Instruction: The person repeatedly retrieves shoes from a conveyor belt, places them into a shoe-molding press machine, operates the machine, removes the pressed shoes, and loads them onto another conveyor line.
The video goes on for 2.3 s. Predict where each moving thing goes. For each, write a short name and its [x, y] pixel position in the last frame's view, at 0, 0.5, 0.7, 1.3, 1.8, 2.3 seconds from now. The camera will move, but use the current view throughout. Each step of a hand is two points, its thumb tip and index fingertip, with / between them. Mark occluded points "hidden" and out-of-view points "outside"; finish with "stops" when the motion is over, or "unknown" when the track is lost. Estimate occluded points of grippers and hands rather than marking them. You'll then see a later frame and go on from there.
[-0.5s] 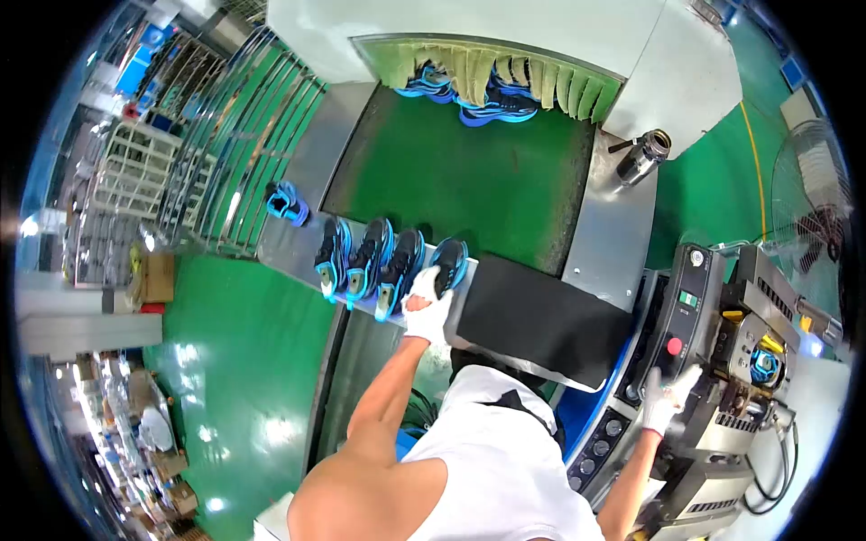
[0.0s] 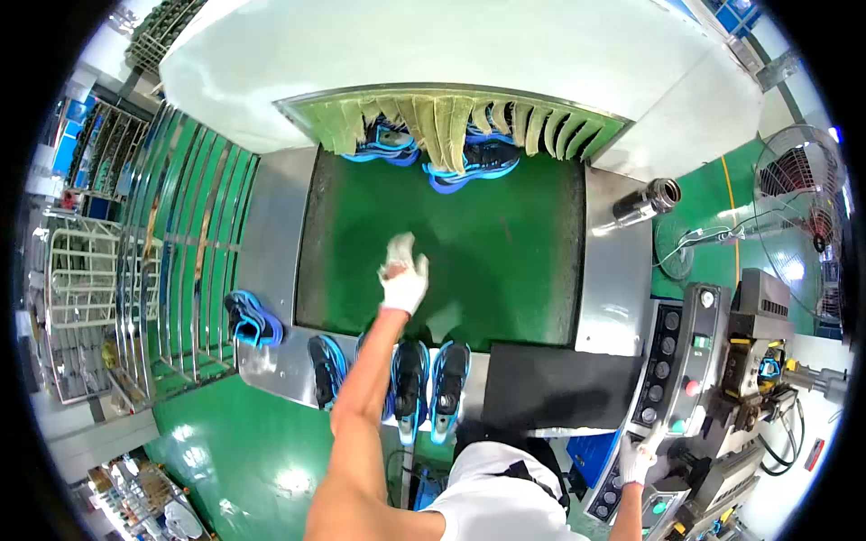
black and blue sneaker: [383, 145] [398, 151] [408, 196] [602, 431] outside outside
left hand: [422, 260]/[409, 238] [382, 141]/[378, 135] [387, 191]/[383, 186] [612, 379]/[607, 382] outside [685, 503]/[702, 486]
right hand: [625, 438]/[661, 424] [580, 462]/[601, 456] [577, 441]/[599, 431] [591, 467]/[617, 433] outside/[647, 536] outside

